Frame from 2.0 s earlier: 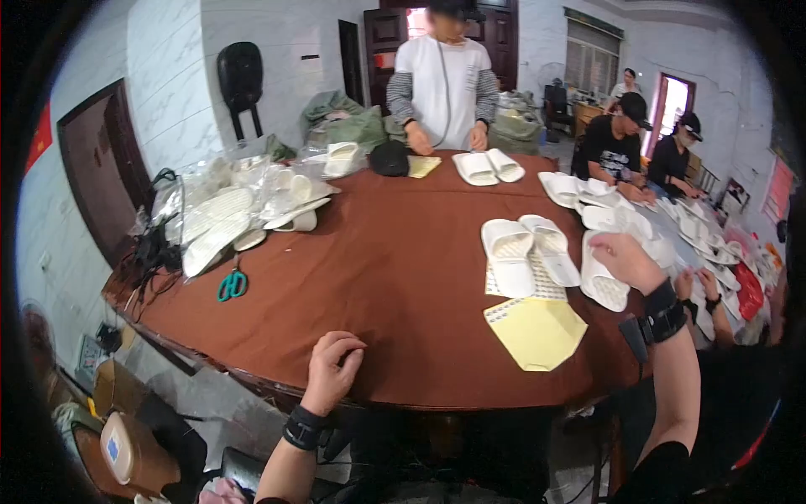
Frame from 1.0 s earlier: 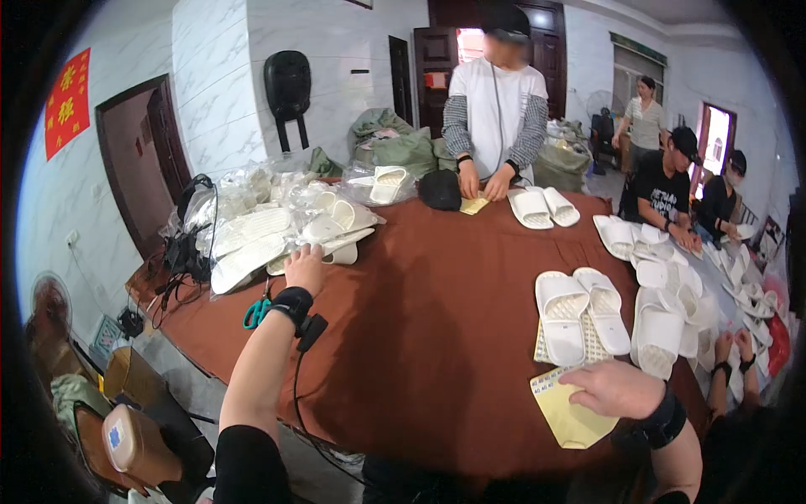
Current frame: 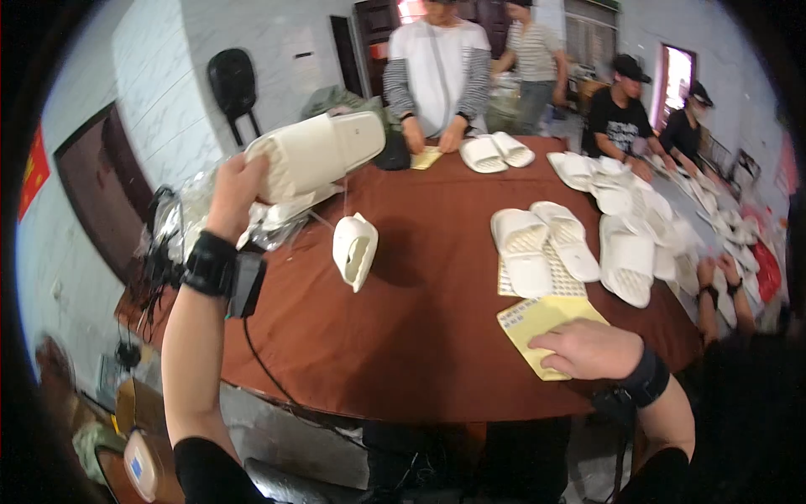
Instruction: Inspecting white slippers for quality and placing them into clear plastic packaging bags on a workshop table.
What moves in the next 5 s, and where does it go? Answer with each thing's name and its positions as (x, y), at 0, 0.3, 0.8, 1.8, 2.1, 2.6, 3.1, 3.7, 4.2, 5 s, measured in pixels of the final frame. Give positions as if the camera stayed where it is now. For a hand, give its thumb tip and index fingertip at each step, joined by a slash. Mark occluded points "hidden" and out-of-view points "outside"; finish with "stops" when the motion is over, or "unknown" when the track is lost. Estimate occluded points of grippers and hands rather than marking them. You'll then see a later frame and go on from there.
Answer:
white slipper: (315, 154) (374, 182) (383, 249) (402, 310) (415, 353) (420, 353) (417, 353) (393, 355) (403, 344) (423, 351)
white slipper: (355, 251) (391, 290) (403, 308) (404, 304) (404, 302) (390, 312) (388, 313) (392, 305) (421, 295) (453, 318)
left hand: (264, 155)/(271, 162) (282, 180)/(294, 177) (317, 264)/(330, 257) (342, 312)/(365, 303) (372, 363)/(392, 357) (379, 375)/(365, 337) (376, 375)/(365, 336) (348, 328)/(347, 296) (363, 297)/(364, 274) (383, 372)/(366, 329)
right hand: (546, 364)/(538, 347) (557, 371)/(553, 352) (561, 378)/(555, 360) (552, 367)/(544, 351) (542, 359)/(532, 345) (495, 308)/(478, 290) (452, 310)/(433, 292) (432, 325)/(417, 283) (455, 326)/(439, 294) (485, 374)/(477, 352)

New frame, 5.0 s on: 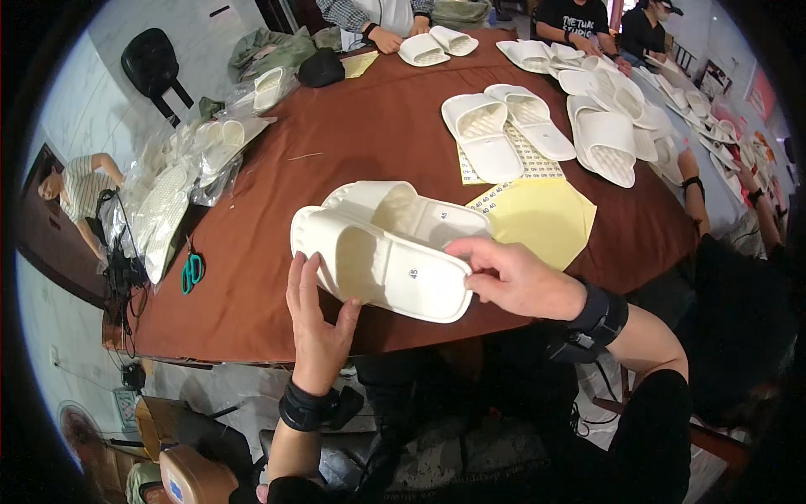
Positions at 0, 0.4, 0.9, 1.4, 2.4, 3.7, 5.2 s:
white slipper: (380, 266) (364, 279) (358, 271) (328, 261) (323, 256) hidden (324, 260)
white slipper: (409, 217) (409, 217) (410, 223) (395, 247) stops
left hand: (349, 301)/(317, 256) (317, 295)/(307, 255) (432, 359)/(412, 307) (388, 348)/(390, 308) (412, 325)/(415, 300) unknown
right hand: (465, 280)/(450, 255) (440, 321)/(415, 297) (458, 217)/(442, 192) (452, 275)/(442, 260) (427, 255)/(406, 242) (422, 253)/(401, 243) (433, 249)/(418, 253)

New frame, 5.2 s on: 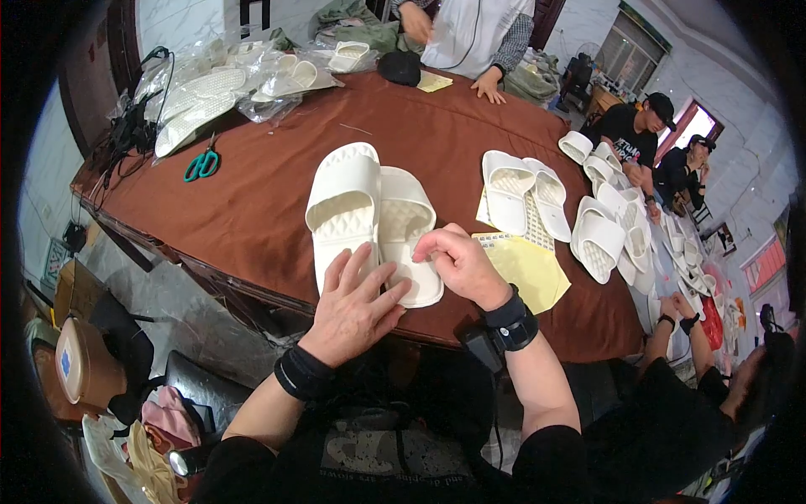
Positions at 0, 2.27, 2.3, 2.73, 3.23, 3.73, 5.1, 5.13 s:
left hand: (397, 308)/(405, 284) (393, 308)/(404, 285) (393, 308)/(404, 285) (393, 309)/(405, 283) (392, 309)/(404, 283) (392, 309)/(404, 283) (364, 298)/(377, 260) (356, 295)/(368, 256)
right hand: (434, 254)/(421, 251) (434, 267)/(425, 267) (434, 267)/(425, 267) (435, 265)/(427, 270) (436, 270)/(431, 277) (437, 270)/(433, 276) (449, 262)/(444, 265) (450, 262)/(445, 265)

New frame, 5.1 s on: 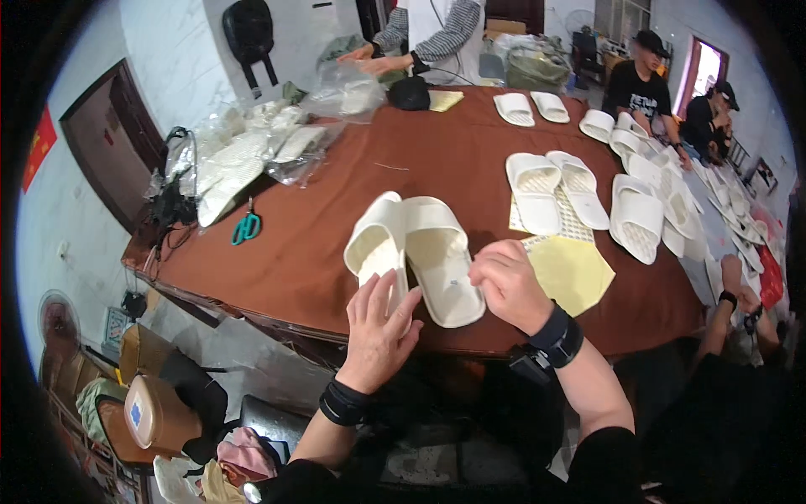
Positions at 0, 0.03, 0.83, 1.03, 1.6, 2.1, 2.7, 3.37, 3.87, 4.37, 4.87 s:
white slipper: (379, 252) (377, 250) (333, 248) (337, 240) (338, 219) (340, 222) (357, 202) (405, 224) (403, 242) (392, 248) (410, 243)
white slipper: (442, 260) (441, 260) (421, 254) (414, 252) (401, 239) (403, 237) (405, 232) (449, 213) (438, 229) (442, 237) (454, 231)
left hand: (412, 325)/(416, 288) (404, 323)/(407, 286) (321, 298)/(303, 269) (322, 293)/(316, 264) (351, 291)/(336, 272) (386, 307)/(341, 270) (380, 299)/(365, 280) (409, 308)/(434, 288) (434, 325)/(446, 309) (429, 333)/(436, 300) (448, 321)/(452, 303)
right hand: (486, 277)/(481, 281) (486, 277)/(481, 281) (453, 277)/(454, 281) (446, 275)/(447, 281) (438, 263)/(439, 269) (441, 275)/(440, 274) (410, 305)/(431, 289) (476, 298)/(482, 297) (457, 332)/(468, 308) (449, 331)/(464, 307) (522, 311)/(552, 280)

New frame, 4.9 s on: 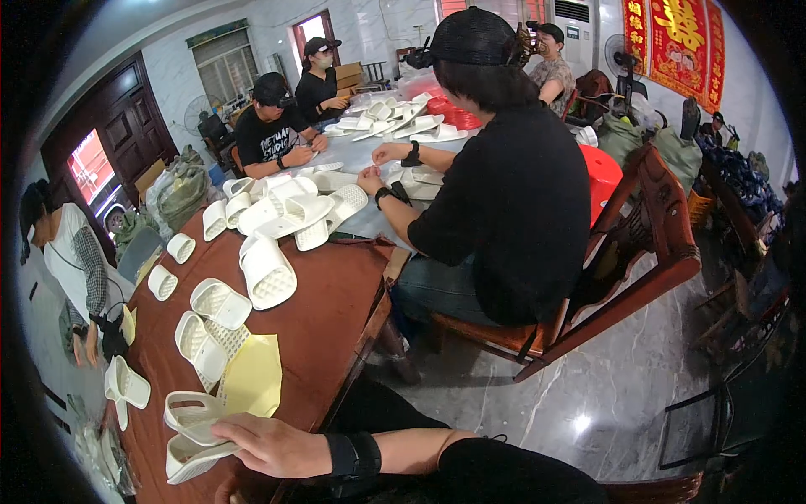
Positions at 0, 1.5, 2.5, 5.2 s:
white slipper: (199, 459) (115, 400) stops
white slipper: (208, 420) (127, 384) stops
clear plastic bag: hidden (113, 462) (113, 462) (150, 453)
left hand: (233, 493)/(229, 479) (225, 489)/(217, 484) (229, 485)/(218, 480) (154, 453)/(160, 445)
right hand: (241, 450)/(216, 424) (290, 280)/(277, 262) (237, 392)/(231, 390) unknown

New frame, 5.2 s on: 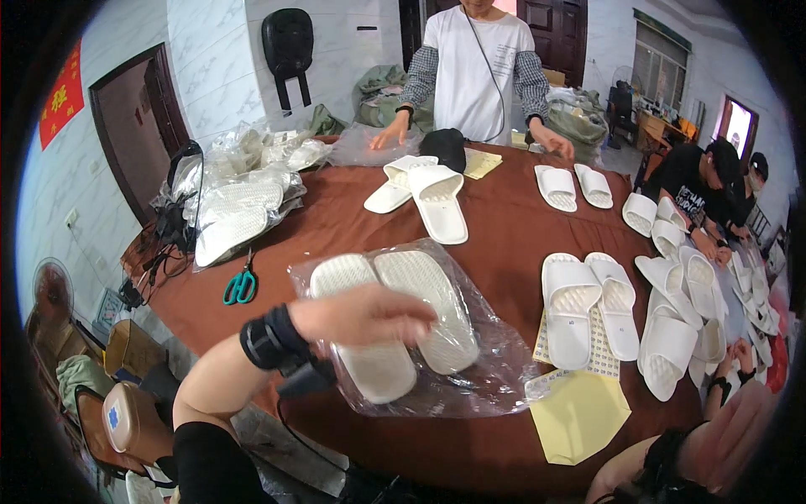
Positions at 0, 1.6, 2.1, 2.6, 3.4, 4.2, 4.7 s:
clear plastic bag: (416, 330) (474, 146) (414, 124) (337, 225) (333, 268) (326, 266) (306, 280)
white slipper: (363, 330) (548, 275) (479, 325) stops
white slipper: (428, 309) (517, 302) (534, 293) stops
teal-handled scissors: (241, 283) (241, 283) (241, 283) (241, 283) (241, 283) (221, 281) (256, 286)
left hand: (417, 330)/(424, 319) outside (326, 46)/(326, 47) (266, 280)/(272, 277) (276, 314)/(283, 301) (215, 287)/(211, 302) (235, 285)/(232, 283)

